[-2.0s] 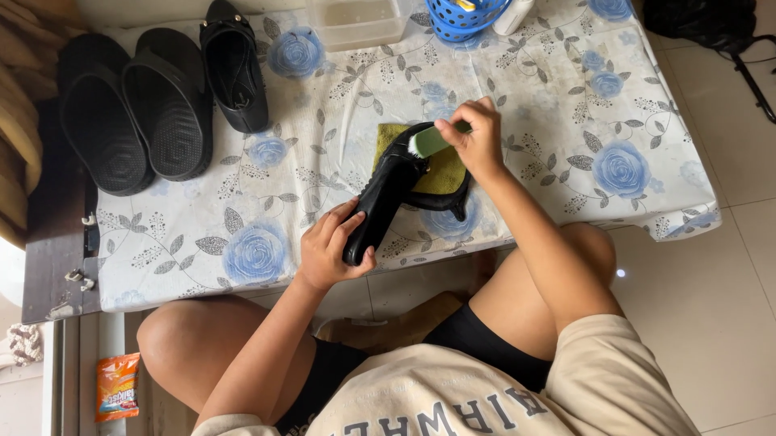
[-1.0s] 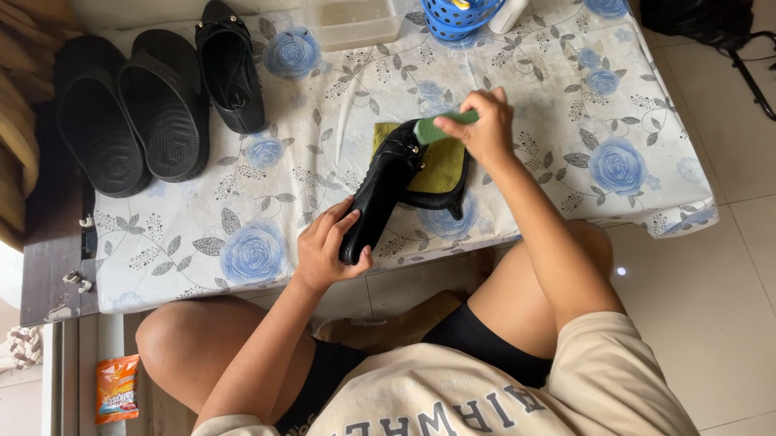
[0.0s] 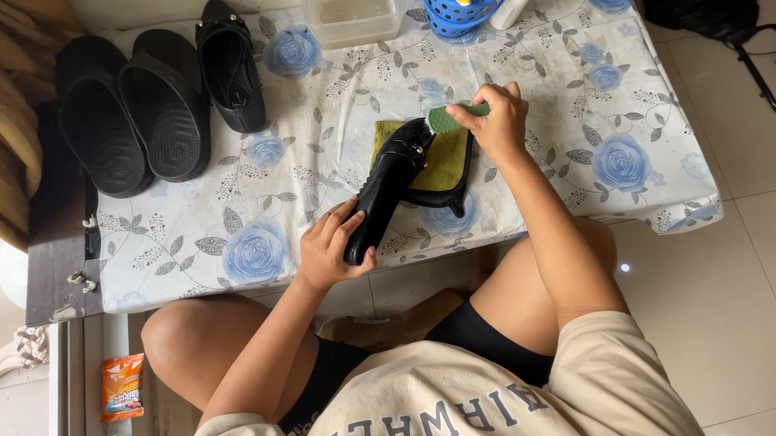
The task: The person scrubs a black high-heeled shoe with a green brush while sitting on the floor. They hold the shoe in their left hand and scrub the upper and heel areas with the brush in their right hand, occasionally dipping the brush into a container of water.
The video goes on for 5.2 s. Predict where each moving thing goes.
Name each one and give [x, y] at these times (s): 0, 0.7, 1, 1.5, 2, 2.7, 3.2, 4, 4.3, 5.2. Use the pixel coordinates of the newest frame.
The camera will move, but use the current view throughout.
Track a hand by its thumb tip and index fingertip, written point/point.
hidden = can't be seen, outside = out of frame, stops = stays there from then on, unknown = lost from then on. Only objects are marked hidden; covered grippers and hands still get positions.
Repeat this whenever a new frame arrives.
green scrub brush: [460, 115] [453, 121] [454, 82] [380, 9] [361, 13] outside [459, 108] [453, 131] [432, 141] [466, 116]
left hand: [373, 241]/[361, 211] [373, 245]/[365, 212] [372, 247]/[364, 214] [374, 244]/[360, 218] [375, 244]/[364, 216] [373, 243]/[361, 213] [371, 250]/[364, 221] [371, 252]/[365, 224] [371, 253]/[368, 226] [368, 244]/[361, 221]
right hand: [444, 109]/[478, 113] [444, 112]/[464, 119] [456, 91]/[462, 116] [390, 14]/[394, 15] [374, 8]/[366, 7] [423, 25]/outside [467, 116]/[461, 113] [453, 128]/[477, 126] [432, 131]/[458, 133] [466, 111]/[490, 120]

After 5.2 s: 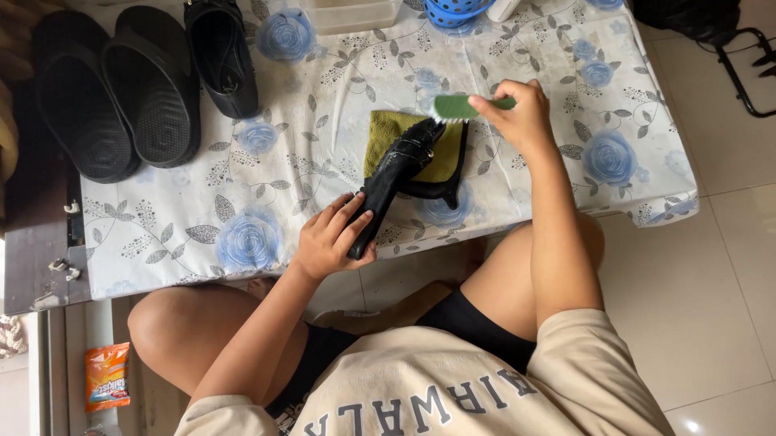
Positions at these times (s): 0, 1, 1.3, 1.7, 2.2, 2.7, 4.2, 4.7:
green scrub brush: [470, 107] [438, 127] [449, 113] [445, 118] [423, 147] [437, 134] [428, 139] [460, 109]
right hand: [471, 102]/[494, 112] [427, 106]/[457, 118] [435, 96]/[469, 106] [432, 101]/[462, 114] [410, 126]/[442, 130] [427, 112]/[455, 125] [421, 113]/[449, 127] [453, 89]/[474, 103]

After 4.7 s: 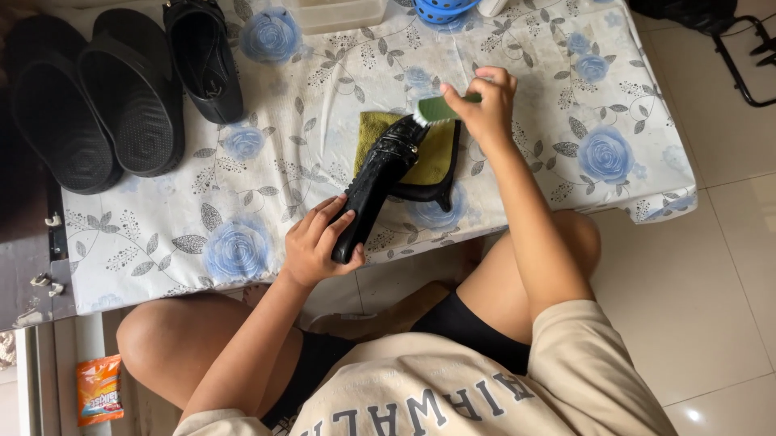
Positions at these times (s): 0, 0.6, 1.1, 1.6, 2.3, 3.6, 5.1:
green scrub brush: [450, 107] [430, 136] [454, 100] [436, 125] [434, 122] [432, 125] [413, 144]
left hand: [360, 237]/[351, 210] [361, 237]/[351, 211] [359, 236]/[349, 209] [362, 238]/[351, 210] [363, 237]/[350, 210] [367, 243]/[363, 222] [367, 246]/[363, 224]
right hand: [442, 87]/[465, 100] [416, 116]/[441, 120] [446, 81]/[469, 94] [425, 104]/[447, 112] [424, 100]/[443, 108] [419, 105]/[446, 117] [401, 124]/[434, 128]

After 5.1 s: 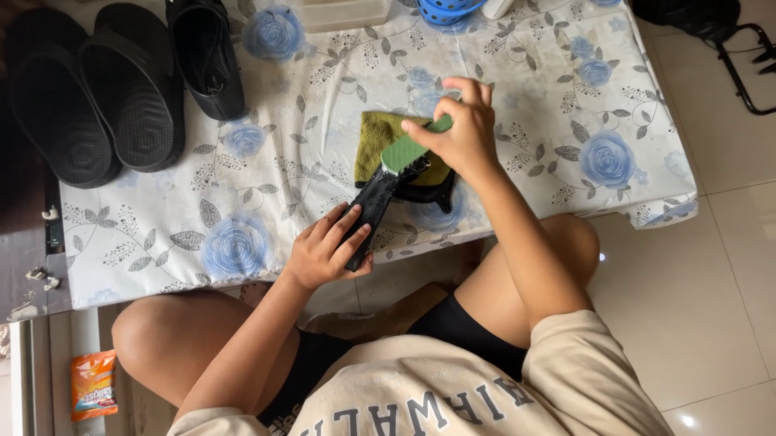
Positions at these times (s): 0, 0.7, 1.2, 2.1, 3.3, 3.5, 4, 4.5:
green scrub brush: [417, 143] [438, 127] [439, 130] [462, 105] [466, 104] [447, 127] [455, 111] [457, 107]
left hand: [369, 245]/[365, 223] [371, 244]/[358, 207] stops
right hand: [405, 123]/[438, 128] [426, 111]/[449, 118] [429, 110]/[453, 120] [452, 89]/[483, 113] [460, 89]/[485, 112] [437, 104]/[461, 117] [444, 91]/[466, 104] [449, 86]/[468, 96]

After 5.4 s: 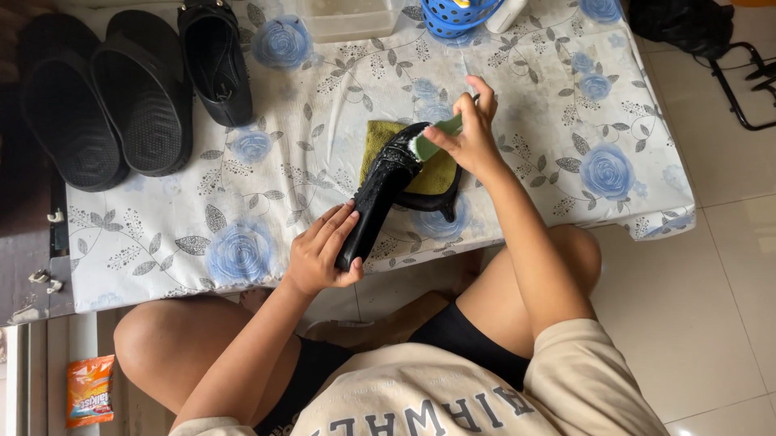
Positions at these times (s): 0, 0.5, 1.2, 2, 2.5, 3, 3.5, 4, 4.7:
green scrub brush: [444, 132] [457, 115] [442, 126] [440, 123] [449, 122] [451, 130] [467, 108] [439, 142] [439, 135]
left hand: [360, 251]/[354, 212] [360, 249]/[353, 208] [354, 247]/[347, 206] [350, 244]/[342, 203] [357, 249]/[350, 209] [375, 261]/[370, 221] [376, 259]/[376, 223] [377, 261]/[378, 226] [365, 250]/[364, 214]
right hand: [429, 129]/[455, 119] [442, 109]/[469, 105] [427, 123]/[454, 111] [429, 112]/[459, 108] [437, 107]/[468, 113] [440, 118]/[464, 123] [451, 96]/[491, 105] [418, 130]/[463, 132] [432, 124]/[458, 123]

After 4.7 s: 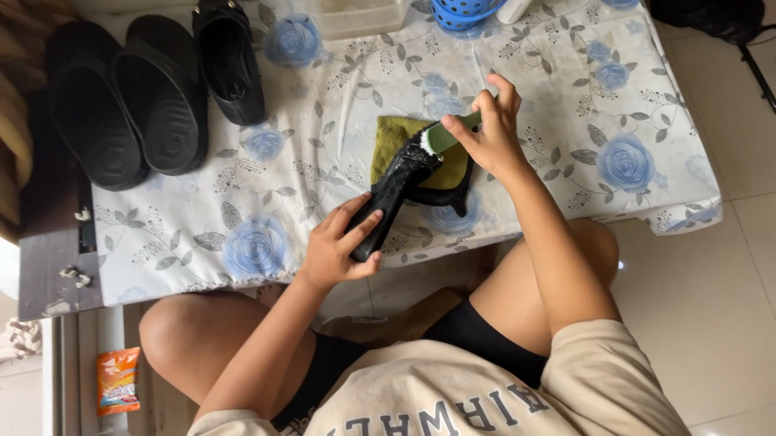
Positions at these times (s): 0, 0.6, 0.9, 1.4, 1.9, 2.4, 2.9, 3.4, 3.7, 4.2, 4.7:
black shoe with buckle: [390, 191] [395, 180] [387, 189] [404, 187] [405, 179] [410, 183] [402, 195] [400, 191] [404, 189] [400, 184] [401, 194]
green scrub brush: [455, 130] [471, 106] [447, 132] [461, 119] [457, 104] [462, 112] [423, 157] [405, 195] [432, 149] [405, 191] [396, 197]
left hand: [380, 247]/[378, 210] [378, 239]/[366, 194] [367, 233]/[362, 195] [385, 237]/[376, 197] [390, 226]/[375, 189] [385, 225]/[375, 193] [403, 241]/[385, 201] [393, 239]/[376, 195] [398, 236]/[372, 197] [394, 234]/[369, 200] [391, 237]/[364, 201]
right hand: [446, 118]/[473, 116] [465, 87]/[485, 108] [437, 114]/[466, 118] [445, 103]/[488, 112] [441, 90]/[485, 89] [444, 97]/[490, 100] [411, 126]/[448, 120] [388, 171]/[425, 162] [419, 118]/[464, 124] [394, 164]/[434, 165] [380, 171]/[410, 158]

